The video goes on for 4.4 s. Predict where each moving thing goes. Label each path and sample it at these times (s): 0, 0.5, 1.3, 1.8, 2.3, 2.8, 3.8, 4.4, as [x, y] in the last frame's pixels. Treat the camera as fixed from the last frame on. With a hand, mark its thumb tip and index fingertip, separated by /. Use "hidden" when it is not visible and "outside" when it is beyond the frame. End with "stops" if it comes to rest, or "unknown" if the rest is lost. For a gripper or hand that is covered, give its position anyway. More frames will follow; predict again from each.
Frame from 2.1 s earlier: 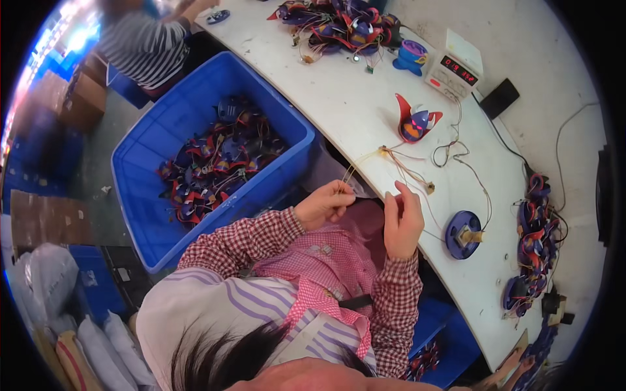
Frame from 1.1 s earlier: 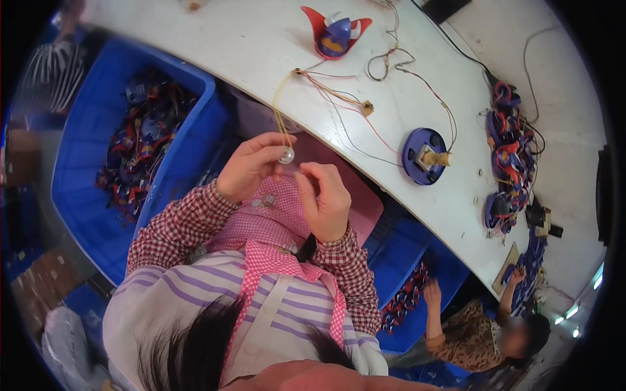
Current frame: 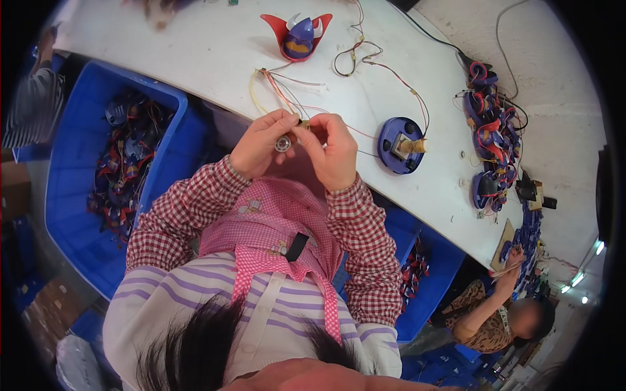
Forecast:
purple horned toy head with red collar: [297, 39] [297, 39] [297, 39] [297, 39] [297, 39] [297, 39] [394, 126] [83, 91]
round blue toy base: [401, 146] [401, 146] [401, 146] [401, 146] [408, 140] [386, 134] [392, 147] [116, 81]
wire harness with small circuit boards: [282, 98] [281, 99] [293, 87] [298, 83] [298, 83] [298, 83] [366, 162] [94, 139]
wired test probe with tan handle: [410, 146] [410, 146] [410, 146] [410, 146] [414, 154] [443, 154] stops
left hand: [292, 117]/[295, 125] [295, 128]/[287, 130] [301, 110]/[293, 116] [338, 108]/[348, 74] [395, 168]/[408, 116] [266, 61]/[249, 39] [377, 143]/[378, 118] [94, 100]/[100, 82]
right hand: [301, 134]/[308, 123] [301, 144]/[304, 134] [307, 133]/[310, 123] [411, 151]/[428, 140] [410, 146]/[414, 144] [379, 129]/[394, 108] [410, 126]/[418, 123] [243, 118]/[242, 90]

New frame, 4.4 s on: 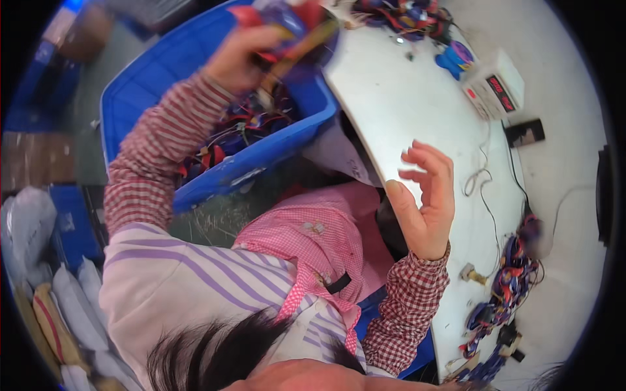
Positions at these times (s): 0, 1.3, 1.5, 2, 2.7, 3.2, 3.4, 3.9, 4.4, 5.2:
purple horned toy head with red collar: hidden [486, 312] [486, 312] [482, 315] [487, 333] [489, 217] [471, 152] [458, 119] [441, 121] [438, 139]
round blue toy base: [478, 317] [478, 317] [478, 317] [471, 321] [459, 333] [445, 234] [436, 205] [398, 218] [453, 264] [443, 226]
wire harness with small circuit boards: hidden hidden hidden hidden hidden [474, 258] [473, 201] [438, 179] [430, 187] [430, 185]
left hand: [280, 41]/[292, 31] [448, 217]/[452, 216] [460, 320]/[459, 311] [480, 315]/[473, 300] [474, 346]/[487, 321] [476, 238]/[486, 205] [467, 175]/[468, 143] [455, 140]/[454, 112] [433, 137]/[438, 119] [402, 155]/[411, 131]
right hand: [408, 179]/[420, 160] [459, 314]/[462, 310] [461, 327]/[466, 326] [457, 307]/[462, 306] [440, 327]/[448, 326] [417, 240]/[423, 236] [409, 218]/[415, 211] [394, 252]/[399, 243] [439, 261]/[443, 269] [475, 277]/[487, 284]

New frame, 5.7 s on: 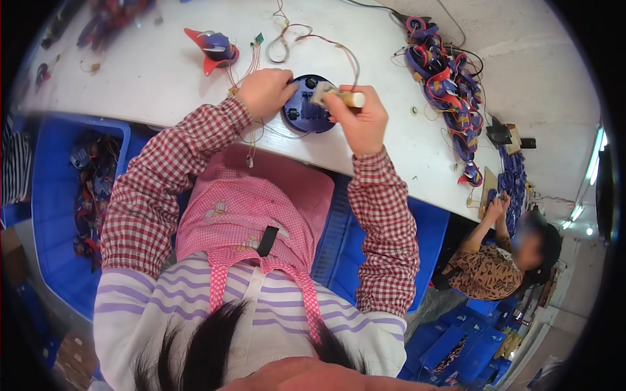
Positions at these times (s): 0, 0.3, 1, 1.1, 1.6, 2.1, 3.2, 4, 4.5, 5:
wired test probe with tan handle: [338, 97] [329, 99] [323, 107] [323, 108] hidden hidden [308, 103] stops
wire harness with small circuit boards: [238, 88] [238, 88] [238, 88] [238, 88] [243, 78] [233, 79] [234, 125] [234, 119] [225, 120] [223, 118]
left hand: [292, 84]/[283, 81] [297, 84]/[291, 82] [300, 91]/[297, 86] [299, 92]/[296, 85] [256, 116]/[262, 104] [241, 95]/[247, 99] [227, 131]/[224, 135] [220, 101]/[223, 97] [211, 106]/[213, 102] [204, 107]/[206, 99]
right hand: [333, 99]/[342, 91] [319, 102]/[332, 92] [312, 110]/[323, 104] [314, 109]/[326, 104] [269, 38]/[258, 29] [259, 74]/[256, 68] [247, 151]/[246, 139] [246, 141]/[245, 134] [238, 144]/[237, 138] unknown

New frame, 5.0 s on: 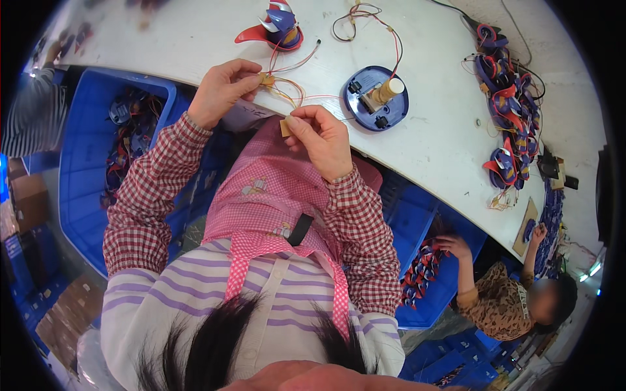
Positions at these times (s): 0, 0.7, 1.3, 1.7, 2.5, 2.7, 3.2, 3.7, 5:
wired test probe with tan handle: [383, 93] [383, 93] [383, 93] [383, 93] [383, 93] [383, 93] [383, 93] [353, 87] [429, 97]
round blue toy base: [376, 99] [376, 99] [376, 99] [376, 99] [376, 99] [376, 99] [376, 99] [346, 93] [422, 103]
wire harness with small circuit boards: [280, 93] [265, 91] [253, 93] [254, 93] [256, 90] [257, 88] [259, 91] [267, 90] [321, 63]
left hand: [260, 78]/[263, 70] [251, 75]/[252, 70] [236, 75]/[239, 71] [238, 75]/[239, 72] [242, 75]/[245, 72] [244, 74]/[248, 70] [244, 72]/[247, 70] [275, 48]/[259, 37] [283, 69]/[281, 42]

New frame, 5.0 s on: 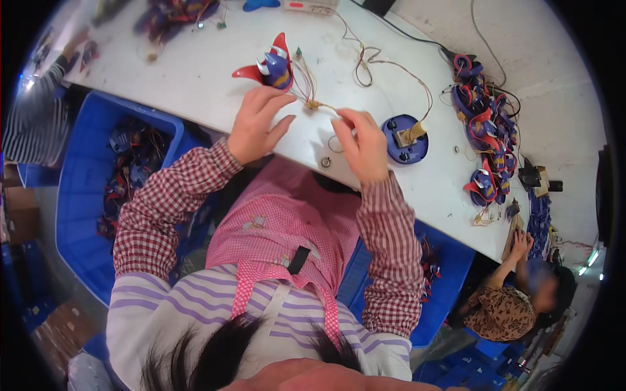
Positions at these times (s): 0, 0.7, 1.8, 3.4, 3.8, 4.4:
wire harness with small circuit boards: [315, 107] [321, 116] [317, 134] [304, 137] [297, 144] [306, 131]
left hand: [283, 113]/[283, 89] [305, 113]/[299, 98] [291, 164]/[291, 164] [276, 158]/[277, 158] unknown
right hand: [339, 126]/[340, 115] [340, 102]/[340, 98] [302, 179]/[299, 168] [307, 129]/[314, 129] [306, 128]/[313, 128] [312, 131]/[321, 117]

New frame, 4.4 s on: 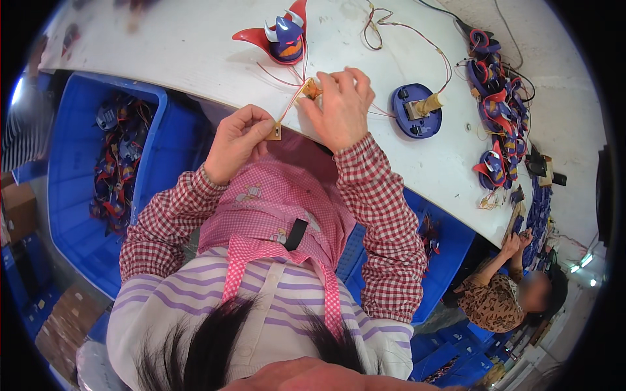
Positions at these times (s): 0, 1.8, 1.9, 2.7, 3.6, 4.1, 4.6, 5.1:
wired test probe with tan handle: [424, 107] [424, 107] [424, 107] [424, 107] [427, 104] [464, 127] [460, 119] [460, 119]
left hand: [268, 123]/[271, 125] [282, 120]/[285, 122] [283, 120]/[286, 122] [288, 120]/[292, 116] [408, 129]/[403, 79] [400, 154]/[411, 103] [250, 74]/[247, 59] [276, 122]/[280, 119]
right hand: [310, 94]/[321, 79] [345, 131]/[348, 119] [344, 131]/[348, 119] [331, 136]/[338, 122] [417, 99]/[426, 101] [463, 122]/[472, 120] [403, 113]/[415, 95] [295, 123]/[295, 111]

